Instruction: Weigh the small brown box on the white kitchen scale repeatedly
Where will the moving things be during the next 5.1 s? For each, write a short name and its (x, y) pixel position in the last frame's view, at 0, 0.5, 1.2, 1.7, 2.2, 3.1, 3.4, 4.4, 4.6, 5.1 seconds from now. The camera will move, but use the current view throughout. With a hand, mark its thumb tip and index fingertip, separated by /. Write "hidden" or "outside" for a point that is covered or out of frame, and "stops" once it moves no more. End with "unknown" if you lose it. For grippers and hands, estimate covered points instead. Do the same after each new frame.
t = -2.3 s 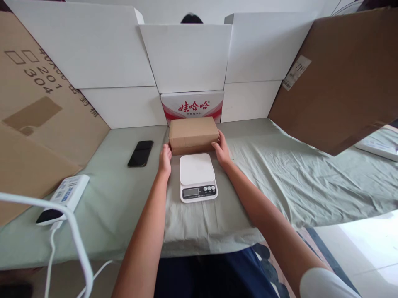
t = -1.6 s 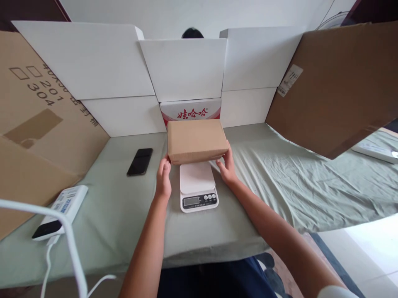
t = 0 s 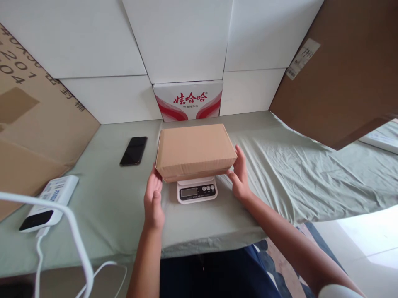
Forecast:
small brown cardboard box: (195, 151) (197, 148) (192, 130) (193, 131) (191, 126) (194, 153) (194, 153) (192, 124) (192, 130) (193, 131)
left hand: (156, 190)/(157, 167) (162, 184)/(163, 164) (165, 142)/(167, 138) (165, 141)/(169, 138) (160, 151)/(163, 141) (157, 192)/(161, 170) (151, 191)/(153, 168) (162, 139)/(168, 136) (165, 141)/(171, 140) (135, 142)/(147, 136)
right hand: (228, 170)/(236, 146) (229, 164)/(238, 139) (214, 136)/(222, 123) (212, 139)/(220, 123) (218, 150)/(228, 125) (223, 175)/(233, 150) (230, 172)/(241, 146) (214, 137)/(222, 118) (209, 140)/(215, 125) (228, 135)/(237, 124)

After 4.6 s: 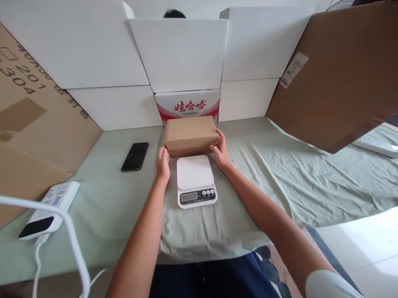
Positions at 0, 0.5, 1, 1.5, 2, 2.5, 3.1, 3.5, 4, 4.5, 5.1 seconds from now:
small brown cardboard box: (192, 136) (192, 137) (192, 137) (191, 135) (191, 158) (190, 158) (192, 158) (191, 159) (192, 151) (189, 134) (189, 136)
left hand: (166, 147)/(172, 146) (137, 148)/(148, 142) (161, 146)/(169, 145) (155, 165)/(160, 153) (149, 201)/(157, 180) (140, 205)/(151, 175) (147, 202)/(158, 177) (137, 202)/(150, 177) (145, 188)/(156, 166) (156, 142)/(167, 141) (125, 147)/(142, 139)
right hand: (209, 145)/(214, 131) (227, 141)/(235, 130) (210, 149)/(217, 132) (220, 161)/(230, 136) (222, 180)/(227, 157) (248, 165)/(258, 145) (230, 178)/(229, 155) (235, 175)/(237, 150) (227, 168)/(229, 142) (210, 139)/(212, 127) (245, 132)/(254, 121)

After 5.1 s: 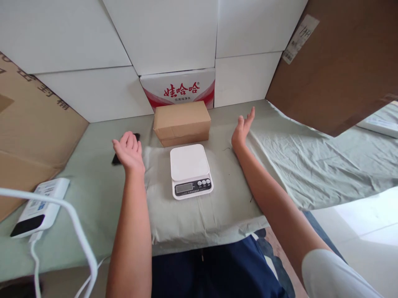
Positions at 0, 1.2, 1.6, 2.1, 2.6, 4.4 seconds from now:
small brown cardboard box: (182, 123) (181, 144) (182, 147) (182, 147) (182, 146) (180, 118)
left hand: (109, 139)/(130, 129) (124, 188)/(148, 162) (132, 190)/(151, 163) (120, 194)/(141, 161) (136, 191)/(152, 165) (146, 144)/(155, 136)
right hand: (242, 116)/(252, 104) (219, 171)/(223, 140) (219, 169)/(222, 139) (236, 155)/(243, 126) (226, 161)/(224, 134) (209, 137)/(208, 114)

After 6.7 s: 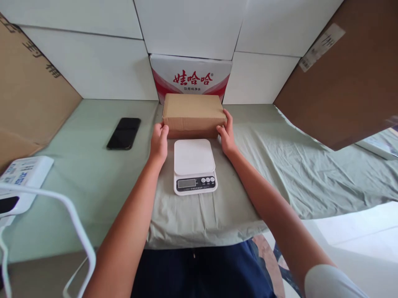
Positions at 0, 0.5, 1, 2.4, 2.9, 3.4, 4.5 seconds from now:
small brown cardboard box: (194, 116) (193, 116) (197, 111) (196, 138) (197, 115) (194, 118) (197, 110)

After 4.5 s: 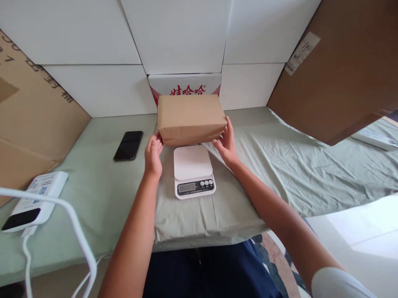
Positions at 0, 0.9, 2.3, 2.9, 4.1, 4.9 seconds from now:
small brown cardboard box: (192, 120) (193, 147) (194, 147) (188, 118) (189, 124) (193, 148)
left hand: (154, 140)/(161, 132) (145, 189)/(149, 167) (146, 187)/(152, 167) (159, 133)/(161, 130) (169, 140)/(168, 133) (164, 183)/(156, 166)
right hand: (214, 141)/(227, 116) (227, 166)/(236, 141) (232, 166)/(236, 142) (217, 125)/(218, 110) (208, 137)/(216, 118) (225, 168)/(231, 144)

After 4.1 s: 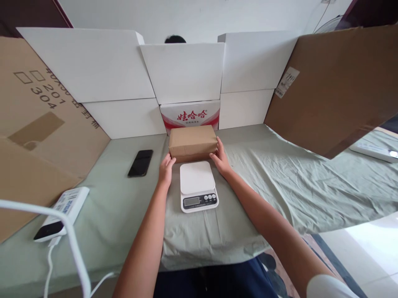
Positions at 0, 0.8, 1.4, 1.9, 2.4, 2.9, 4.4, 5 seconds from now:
small brown cardboard box: (193, 143) (197, 164) (198, 165) (196, 164) (193, 140) (193, 143) (195, 165) (195, 165)
left hand: (175, 157)/(175, 151) (171, 197)/(164, 181) (170, 197)/(162, 180) (166, 195)/(163, 181) (170, 152)/(170, 148) (158, 155)/(157, 150) (164, 193)/(161, 180) (163, 192)/(158, 177)
right hand: (210, 154)/(216, 137) (225, 182)/(230, 160) (234, 178)/(237, 157) (228, 177)/(229, 157) (212, 146)/(215, 133) (218, 146)/(223, 135) (224, 183)/(228, 161) (229, 180)/(232, 158)

